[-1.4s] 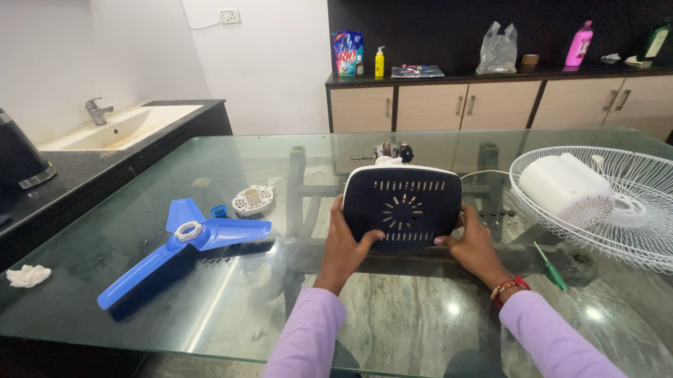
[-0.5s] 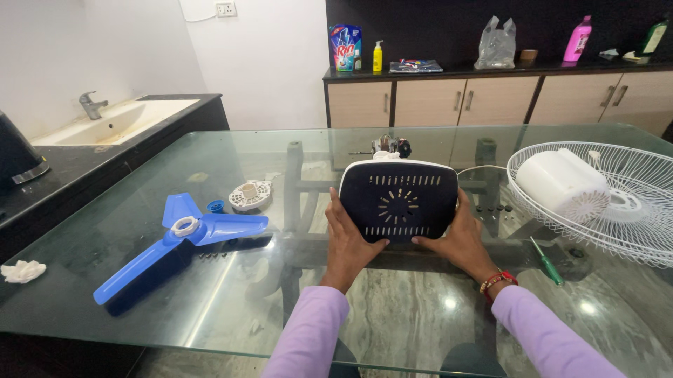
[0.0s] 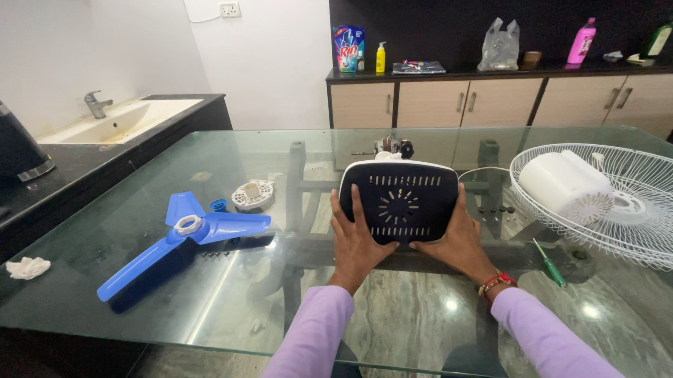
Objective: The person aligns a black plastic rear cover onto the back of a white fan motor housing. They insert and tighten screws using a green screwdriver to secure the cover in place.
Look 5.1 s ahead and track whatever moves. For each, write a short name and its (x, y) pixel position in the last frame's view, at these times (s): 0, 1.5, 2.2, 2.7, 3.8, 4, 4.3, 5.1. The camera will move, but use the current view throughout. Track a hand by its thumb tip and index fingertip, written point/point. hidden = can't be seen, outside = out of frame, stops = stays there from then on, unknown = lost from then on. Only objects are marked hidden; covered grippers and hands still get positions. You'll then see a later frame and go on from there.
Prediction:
left hand: (396, 245)/(349, 186) (365, 202)/(344, 185) (361, 183)/(338, 160) (363, 161)/(361, 171) (392, 170)/(357, 175) (387, 177)/(347, 171) (373, 219)/(325, 188) (391, 244)/(329, 192)
right hand: (413, 246)/(464, 183) (442, 207)/(446, 187) (443, 183)/(448, 162) (439, 171)/(436, 167) (399, 176)/(413, 166) (415, 193)/(444, 158) (435, 223)/(459, 186) (413, 245)/(465, 191)

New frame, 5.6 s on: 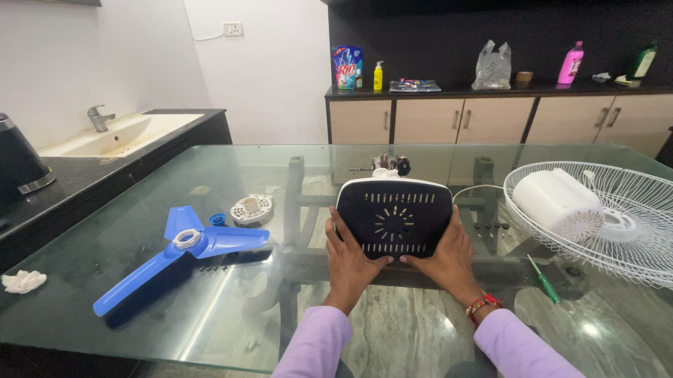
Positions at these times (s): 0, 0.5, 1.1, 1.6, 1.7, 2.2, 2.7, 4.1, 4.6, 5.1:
small black rubber foot: hidden hidden hidden hidden hidden (485, 228) hidden (488, 207) (442, 222) (409, 246)
left hand: (391, 260)/(327, 208) (388, 248)/(329, 207) (362, 227)/(334, 209) (347, 222)/(344, 222) (346, 223)/(343, 223) (343, 222)/(334, 217) (405, 264)/(404, 254) (364, 233)/(358, 239) (391, 248)/(382, 247) (405, 255)/(406, 237)
right hand: (402, 260)/(460, 205) (410, 255)/(459, 206) (540, 231)/(537, 227) (529, 249)/(532, 241) (519, 242)/(521, 232) (488, 228)/(487, 222) (526, 216)/(526, 211) (487, 207)/(490, 200) (446, 229)/(447, 219) (418, 250)/(413, 244)

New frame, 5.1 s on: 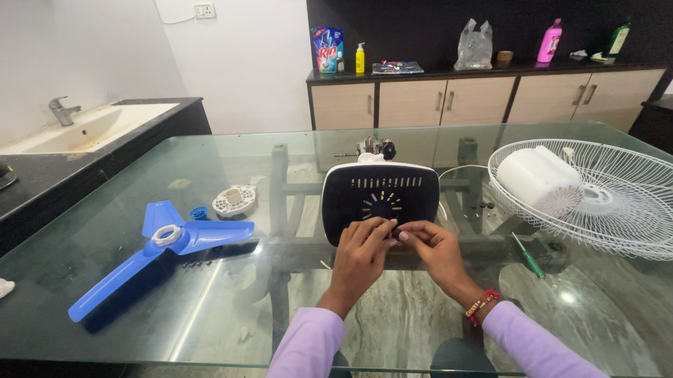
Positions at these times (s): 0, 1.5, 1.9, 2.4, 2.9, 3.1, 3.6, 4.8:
small black rubber foot: (395, 231) (371, 219) (369, 218) (372, 221) (382, 230) (385, 232) (387, 235) (370, 224)
small metal screw: hidden hidden hidden (399, 227) (391, 233) (391, 233) (391, 236) (417, 214)
left hand: (391, 240)/(392, 222) (372, 223)/(364, 218) (370, 223)/(363, 216) (369, 225)/(369, 215) (374, 226)/(383, 223) (378, 230)/(387, 225) (383, 234)/(388, 227) (367, 225)/(370, 219)
right hand: (405, 234)/(399, 229) (466, 220)/(469, 218) (466, 212)/(469, 210) (403, 236)/(403, 227) (398, 245)/(397, 233) (398, 243)/(398, 230) (397, 245)/(398, 236) (425, 216)/(422, 211)

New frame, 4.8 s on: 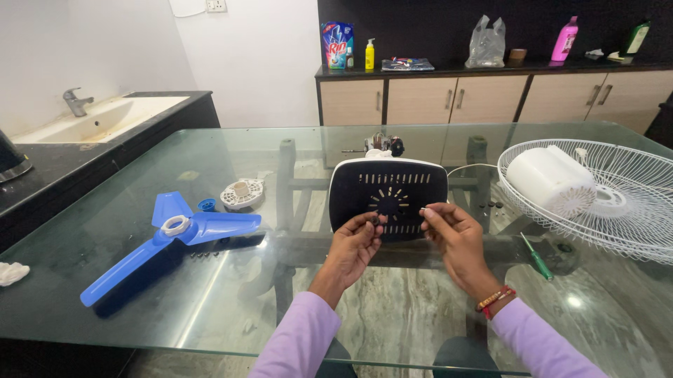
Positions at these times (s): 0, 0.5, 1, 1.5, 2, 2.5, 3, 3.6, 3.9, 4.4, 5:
small black rubber foot: (375, 220) (391, 231) (391, 231) (393, 232) (392, 233) (392, 234) (394, 237) (393, 235) (393, 235) (389, 238) (389, 241)
small metal screw: (423, 211) (399, 229) (394, 232) (397, 231) (392, 233) hidden hidden hidden hidden hidden hidden
left hand: (372, 222)/(375, 215) (386, 234)/(387, 223) (388, 236)/(389, 225) (387, 234)/(388, 225) (387, 233)/(388, 225) (385, 232)/(388, 225) (390, 235)/(395, 230) (387, 233)/(394, 236) stops
right hand: (430, 214)/(427, 208) (405, 235)/(403, 226) (400, 241)/(399, 231) (406, 238)/(403, 231) (400, 245)/(395, 231) (396, 250)/(392, 232) (399, 245)/(394, 229) (398, 244)/(396, 230) (398, 244)/(396, 230) (397, 249)/(395, 233) (395, 248)/(392, 238)

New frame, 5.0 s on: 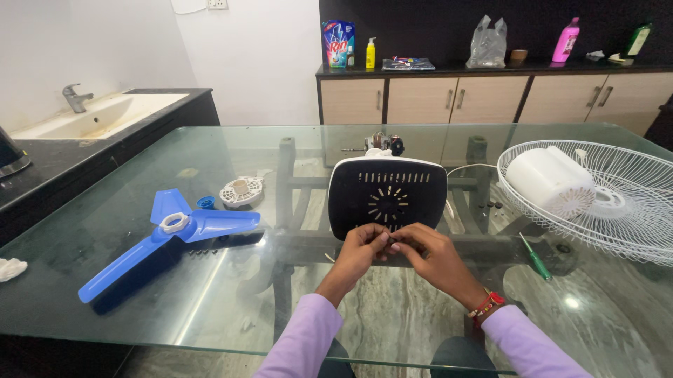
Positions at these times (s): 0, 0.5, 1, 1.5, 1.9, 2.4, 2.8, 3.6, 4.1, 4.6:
small black rubber foot: (390, 239) (392, 242) (399, 236) (407, 217) (348, 182) stops
small metal screw: hidden hidden (398, 237) (407, 219) (348, 181) (346, 180) (346, 183) (348, 183) hidden hidden
left hand: (386, 233)/(393, 239) (389, 233)/(392, 239) (375, 222)/(372, 216) (339, 202)/(315, 174) (339, 205)/(322, 180) (341, 211)/(324, 181) (346, 215)/(329, 182) stops
right hand: (396, 246)/(394, 237) (396, 253)/(395, 243) (400, 244)/(402, 231) (408, 226)/(409, 214) (352, 193)/(352, 178) (345, 188)/(350, 180) (347, 192)/(348, 184) (349, 192)/(350, 182) (348, 189)/(349, 180) (349, 183)/(353, 181)

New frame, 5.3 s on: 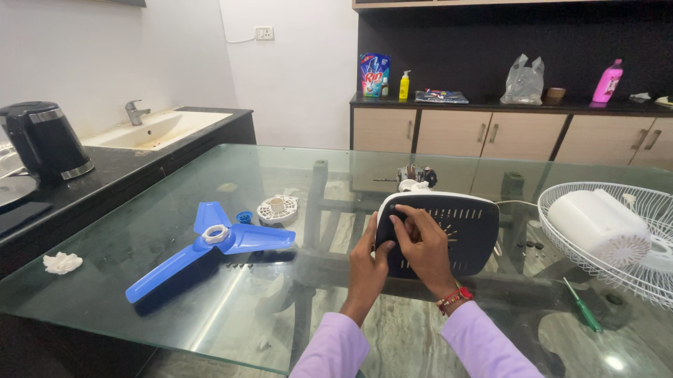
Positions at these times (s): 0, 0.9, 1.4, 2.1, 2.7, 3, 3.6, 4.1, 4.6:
green screwdriver: (584, 308) (584, 308) (576, 296) (569, 285) (565, 285) (562, 254) (446, 216) (445, 240) (438, 244)
left hand: (389, 243)/(373, 210) (386, 234)/(374, 214) (383, 234)/(376, 217) (385, 236)/(376, 217) (381, 235)/(373, 217) (380, 231)/(370, 216) (378, 231)/(370, 218) (379, 234)/(373, 221) (385, 240)/(374, 220)
right hand: (392, 221)/(398, 206) (455, 218)/(456, 205) (550, 241)/(551, 231) (551, 289)/(575, 278) (553, 287)/(562, 284) (565, 243)/(569, 241) (442, 221)/(448, 215) (434, 241)/(438, 228) (426, 251)/(431, 233)

